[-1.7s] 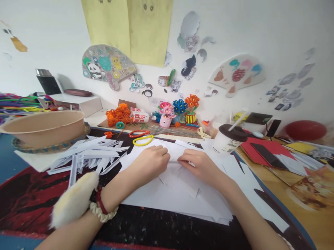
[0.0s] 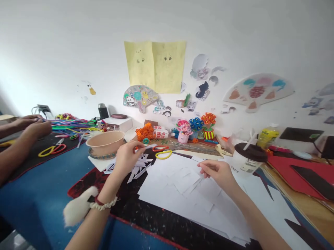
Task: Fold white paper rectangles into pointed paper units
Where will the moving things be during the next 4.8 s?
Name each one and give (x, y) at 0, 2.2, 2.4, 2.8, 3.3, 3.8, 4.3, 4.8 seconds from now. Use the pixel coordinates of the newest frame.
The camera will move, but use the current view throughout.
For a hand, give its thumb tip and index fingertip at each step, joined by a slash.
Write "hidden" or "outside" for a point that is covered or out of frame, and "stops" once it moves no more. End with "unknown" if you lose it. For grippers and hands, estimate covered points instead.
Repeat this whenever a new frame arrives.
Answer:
white paper rectangle: hidden (177, 157) (174, 147) (180, 152) (183, 149) (187, 147) (183, 150) (190, 148)
left hand: (146, 148)/(146, 150) (176, 158)/(175, 156) (174, 143)/(177, 146) (179, 151)/(178, 148) (179, 149)/(180, 147) (180, 151)/(183, 143) (181, 148)/(182, 142) (179, 156)/(191, 144)
right hand: (200, 164)/(199, 168) (203, 181)/(205, 165) (183, 143)/(190, 136) (179, 150)/(176, 151) (183, 149)/(180, 151) (185, 148)/(183, 153) (184, 150)/(180, 153) (187, 148)/(184, 151)

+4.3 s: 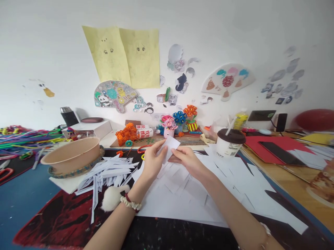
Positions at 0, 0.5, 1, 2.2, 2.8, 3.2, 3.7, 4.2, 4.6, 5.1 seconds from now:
white paper rectangle: (170, 148) (177, 144) (174, 148) (177, 153) (178, 153) (178, 154) (178, 155) (181, 153) (184, 152) (184, 152)
left hand: (167, 146)/(168, 140) (166, 156)/(177, 140) (172, 151)/(172, 142) (181, 160)/(179, 161) (183, 159)/(180, 160) (184, 159)/(182, 161) (184, 160)/(180, 161) (183, 163)/(182, 164) (184, 162)/(182, 165) (181, 160)/(178, 165)
right hand: (170, 148)/(167, 152) (174, 146)/(171, 149) (175, 144)/(172, 152) (175, 144)/(172, 144) (179, 142)/(177, 142) (179, 142)/(177, 142) (180, 142)/(179, 144) (184, 141)/(185, 147) (187, 140)/(187, 145) (189, 139)/(189, 144)

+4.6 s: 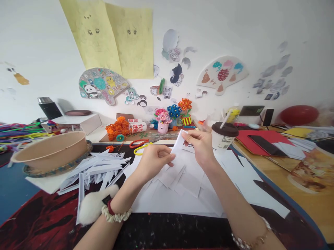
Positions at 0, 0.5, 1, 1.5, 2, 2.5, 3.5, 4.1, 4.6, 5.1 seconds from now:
white paper rectangle: (177, 146) (178, 145) (170, 151) (170, 153) (169, 155) (168, 158) (172, 167) (174, 163) (177, 155) (191, 140)
left hand: (177, 156)/(176, 159) (174, 155)/(172, 159) (174, 149)/(167, 158) (171, 147)/(169, 155) (171, 144)/(169, 153) (169, 144)/(168, 151) (167, 145)/(162, 156) (171, 145)/(167, 157) (178, 152)/(173, 163) (182, 163)/(176, 175)
right hand: (181, 133)/(181, 139) (183, 132)/(183, 138) (173, 138)/(174, 143) (172, 139)/(174, 145) (170, 140)/(172, 147) (168, 142)/(172, 152) (165, 149)/(172, 158) (169, 144)/(174, 153) (176, 138)/(179, 146) (192, 129)/(193, 134)

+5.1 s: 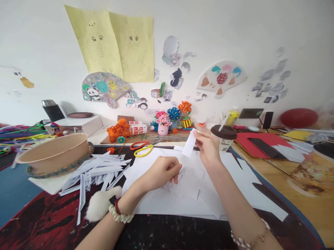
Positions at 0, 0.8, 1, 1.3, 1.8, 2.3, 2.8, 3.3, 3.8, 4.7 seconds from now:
white paper rectangle: (190, 142) (171, 164) (172, 163) (190, 141) (174, 159) (173, 164) (187, 146) (172, 151) (167, 148) (169, 151)
left hand: (182, 166)/(175, 177) (167, 148)/(164, 158) (168, 149)/(164, 159) (176, 156)/(175, 167) (174, 150)/(170, 163) (174, 154)/(167, 165) (176, 158)/(174, 171) (169, 151)/(169, 157) (172, 153)/(170, 144) (171, 152)/(173, 144)
right hand: (191, 132)/(192, 137) (167, 145)/(166, 147) (166, 144)/(168, 146) (194, 129)/(195, 131) (174, 141)/(176, 142) (166, 144)/(168, 151) (187, 131)/(186, 139) (174, 137)/(170, 142) (168, 146)/(169, 150) (169, 148)/(169, 146)

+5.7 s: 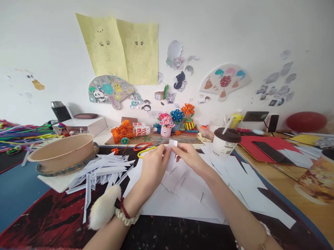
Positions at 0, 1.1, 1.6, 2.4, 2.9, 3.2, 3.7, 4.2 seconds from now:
white paper rectangle: (172, 155) (173, 160) (177, 159) (172, 160) (176, 161) (177, 162) (178, 164) (180, 166)
left hand: (169, 150)/(168, 157) (166, 149)/(171, 146) (171, 149)/(174, 147) (169, 146)/(168, 149) (169, 147)/(169, 150) (170, 147)/(170, 151) (170, 147)/(169, 151) (171, 147)/(168, 156)
right hand: (170, 148)/(165, 150) (172, 146)/(171, 155) (173, 145)/(170, 149) (169, 152)/(165, 149) (170, 152)/(167, 152) (171, 153)/(167, 153) (170, 155)/(167, 154) (171, 157)/(171, 160)

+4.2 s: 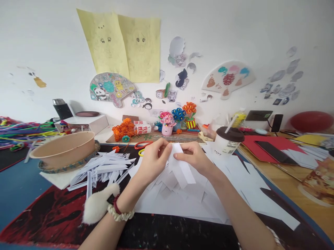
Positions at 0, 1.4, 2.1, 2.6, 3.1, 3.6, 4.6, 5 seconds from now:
white paper rectangle: (182, 165) (186, 171) (176, 136) (173, 134) (180, 134) (176, 135) (175, 133) (173, 133)
left hand: (172, 146)/(169, 154) (176, 148)/(174, 152) (169, 142)/(165, 145) (174, 148)/(169, 151) (169, 150)/(176, 141) (174, 151)/(178, 150) (171, 146)/(166, 137) (172, 146)/(168, 149)
right hand: (173, 156)/(172, 158) (173, 159)/(178, 165) (176, 141)/(173, 145) (177, 140)/(177, 149) (180, 141)/(183, 152) (181, 140)/(181, 153) (176, 145)/(174, 150) (173, 148)/(172, 153)

